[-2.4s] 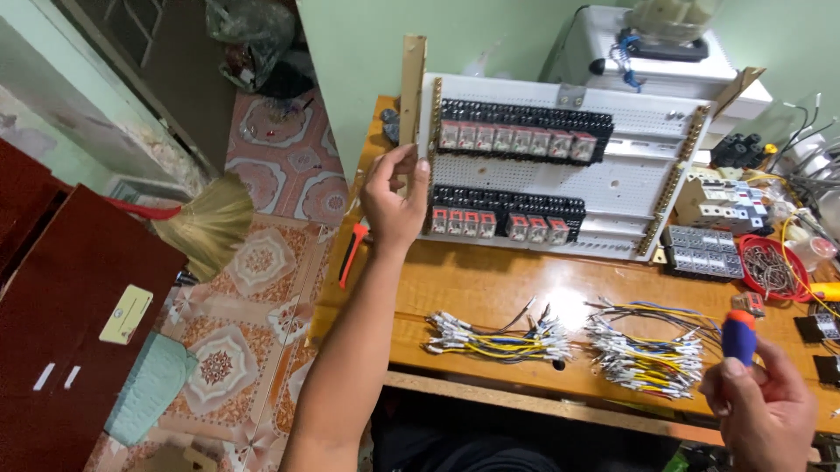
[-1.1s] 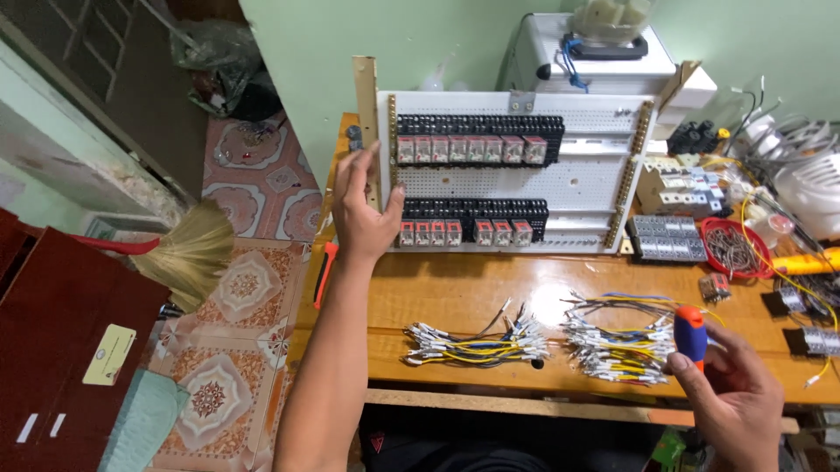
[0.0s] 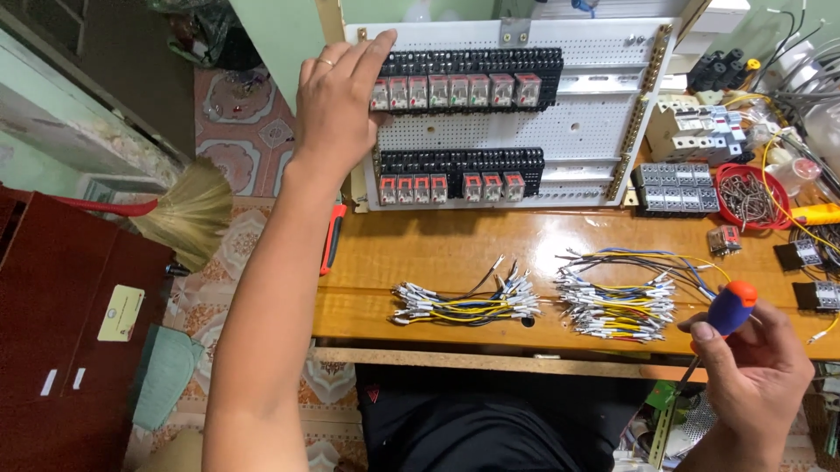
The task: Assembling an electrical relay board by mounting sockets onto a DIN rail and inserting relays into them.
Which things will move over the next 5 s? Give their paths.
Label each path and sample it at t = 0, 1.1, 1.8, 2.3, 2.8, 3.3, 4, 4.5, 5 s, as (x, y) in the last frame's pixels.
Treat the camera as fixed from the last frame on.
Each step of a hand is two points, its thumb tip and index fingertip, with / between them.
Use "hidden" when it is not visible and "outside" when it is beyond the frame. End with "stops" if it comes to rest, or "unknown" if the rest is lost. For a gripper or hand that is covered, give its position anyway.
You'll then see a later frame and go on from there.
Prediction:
blue and orange screwdriver: (728, 309) (677, 324) (658, 328) (654, 330) (656, 333) (653, 327) (700, 338) (787, 245) (789, 218)
left hand: (352, 107)/(389, 33) (363, 196)/(390, 145) (375, 203)/(390, 145) (374, 203)/(389, 146) (385, 208)/(389, 146) (403, 198)/(386, 142) (404, 204)/(388, 146) unknown
right hand: (698, 325)/(732, 298) (648, 340)/(688, 307) (627, 343)/(665, 308) (623, 346)/(660, 308) (624, 348)/(662, 310) (622, 343)/(657, 305) (662, 346)/(693, 313) (758, 253)/(776, 220) (748, 229)/(742, 204)

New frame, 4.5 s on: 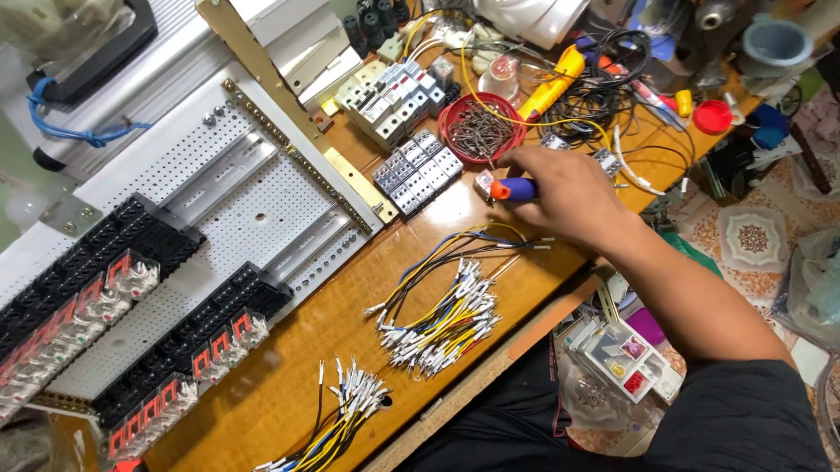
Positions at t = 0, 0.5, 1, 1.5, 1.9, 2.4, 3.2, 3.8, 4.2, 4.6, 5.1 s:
blue and orange screwdriver: (517, 189) (502, 180) (370, 305) (433, 256) (430, 253) (434, 254) (429, 259) (413, 282) (414, 295) stops
clear relay with red top: (486, 185) (460, 204) (323, 404) (260, 415) (170, 414) (197, 390) (201, 369) (202, 368) (203, 366) (199, 377) (193, 384)
right hand: (508, 203)/(498, 165) (470, 215)/(450, 190) (321, 430)/(272, 389) (422, 309)/(400, 284) (416, 303)/(401, 277) (421, 304)/(408, 278) (424, 306)/(404, 285) (369, 343)/(356, 310) (191, 405)/(146, 370) (192, 405)/(164, 345) (189, 393)/(170, 345)

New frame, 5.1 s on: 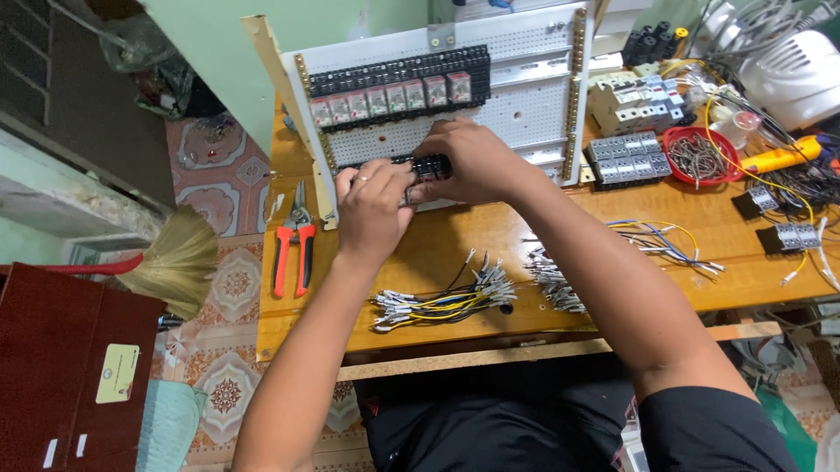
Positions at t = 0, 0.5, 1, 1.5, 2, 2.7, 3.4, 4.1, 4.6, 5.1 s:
wide black terminal block: (789, 239) (789, 239) (789, 239) (789, 239) (789, 239) (789, 239) (789, 239) (786, 237) (745, 166) (654, 134)
left hand: (408, 194)/(412, 181) (418, 210)/(414, 179) (419, 208)/(413, 185) (417, 195)/(412, 183) (415, 193)/(410, 184) (414, 189)/(410, 179) (415, 183)/(411, 174) (416, 187)/(417, 173) stops
right hand: (414, 193)/(417, 158) (415, 200)/(419, 158) (505, 209)/(502, 172) (668, 253)/(670, 223) (769, 137)/(768, 123) outside (794, 250)/(815, 207) (797, 257)/(790, 217) (744, 182)/(747, 150) (661, 151)/(656, 120)

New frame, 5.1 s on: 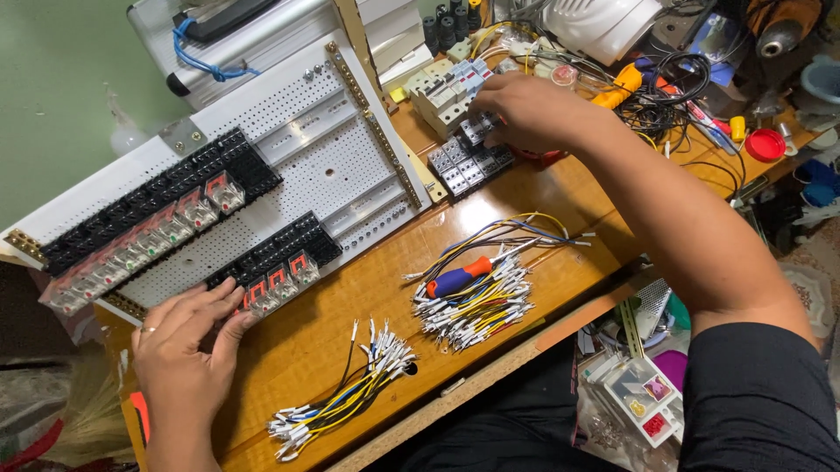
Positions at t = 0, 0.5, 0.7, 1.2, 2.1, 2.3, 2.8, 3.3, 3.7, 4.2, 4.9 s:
wide black terminal block: (478, 128) (478, 130) (477, 131) (481, 137) (487, 142) (486, 127) (568, 188) stops
small black terminal block: hidden hidden hidden hidden hidden hidden hidden (600, 152) (603, 136) (575, 146) (617, 163)
left hand: (248, 312)/(242, 296) (248, 311)/(240, 295) (246, 312)/(239, 298) (247, 311)/(240, 300) (249, 308)/(238, 297) (246, 310)/(238, 297) (236, 307)/(228, 290) (233, 305)/(226, 286) (235, 303)/(226, 291) (235, 300)/(229, 290) (245, 306)/(234, 292)
right hand: (489, 145)/(473, 115) (490, 148)/(471, 118) (495, 146)/(471, 113) (500, 135)/(492, 110) (496, 141)/(495, 120) (498, 143)/(488, 107) (579, 208)/(566, 175) (610, 170)/(592, 137) (613, 148)/(609, 115) (585, 155)/(581, 128) (619, 184)/(615, 143)

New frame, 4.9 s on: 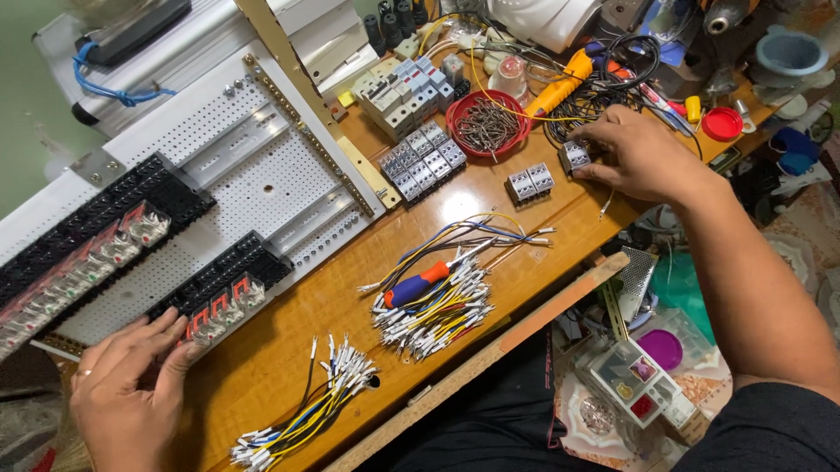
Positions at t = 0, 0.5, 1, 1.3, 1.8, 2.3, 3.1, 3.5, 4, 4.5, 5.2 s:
small black terminal block: (575, 156) (459, 254) (466, 274) (468, 296) (410, 227) (438, 220) (434, 226) (434, 226) (434, 226) (434, 226) hidden
small black terminal block: (450, 155) (450, 155) (450, 155) (450, 155) (450, 155) (450, 155) (458, 147) (457, 189) (472, 207) (465, 201) (463, 197)
clear plastic terminal cover: hidden hidden hidden hidden hidden hidden hidden hidden (484, 205) (550, 145) (590, 170)
left hand: (193, 338)/(181, 324) (406, 326)/(363, 240) (464, 278)/(464, 251) (474, 315)/(476, 282) (417, 238)/(409, 215) (433, 223)/(437, 204) (442, 198)/(424, 155) (474, 224)/(452, 169) (481, 236)/(466, 198) (471, 220)/(474, 169) (467, 212)/(462, 175)
right hand: (577, 179)/(572, 137) (463, 275)/(456, 232) (454, 296)/(453, 253) (484, 310)/(473, 288) (555, 162)/(564, 152) (474, 171)/(469, 147) (465, 167)/(451, 131) (460, 218)/(451, 172) (485, 234)/(473, 193) (539, 157)/(537, 151) (587, 165)/(586, 144)

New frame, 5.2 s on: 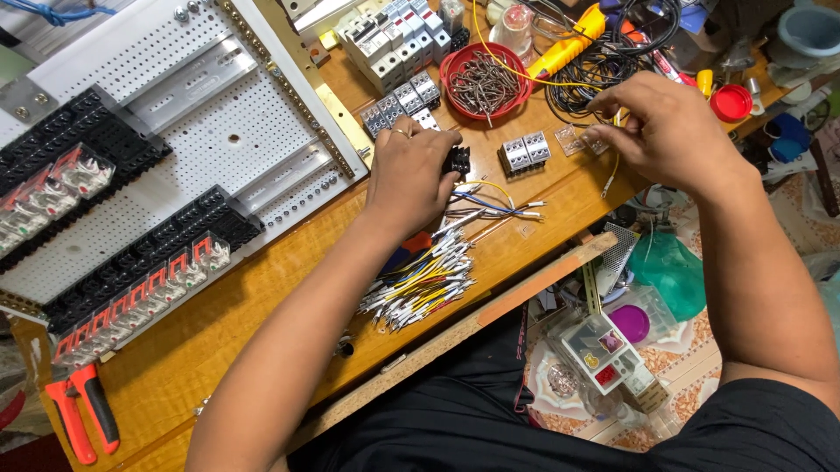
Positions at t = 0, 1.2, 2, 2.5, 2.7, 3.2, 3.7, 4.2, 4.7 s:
small black terminal block: hidden (417, 171) (437, 170) (473, 152) (502, 146) (567, 160) (585, 165) stops
small black terminal block: (457, 160) (408, 164) (428, 172) (459, 144) (485, 143) (456, 165) (452, 157) (439, 137) (434, 135)
clear plastic terminal cover: (568, 139) (568, 139) (568, 139) (568, 139) (568, 139) (568, 139) (568, 139) (467, 143) (443, 133)
left hand: (460, 176)/(457, 135) (410, 188)/(403, 132) (429, 194)/(431, 138) (469, 170)/(455, 107) (495, 167)/(484, 99) (474, 186)/(479, 132) (452, 176)/(456, 137) (443, 153)/(448, 117) (439, 148)/(439, 110)
right hand: (592, 134)/(594, 110) (421, 172)/(429, 165) (449, 178)/(454, 170) (503, 127)/(494, 123) (527, 141)/(510, 113) (576, 181)/(566, 143) (596, 150)/(589, 137) (469, 133)/(461, 131) (455, 133)/(455, 105)

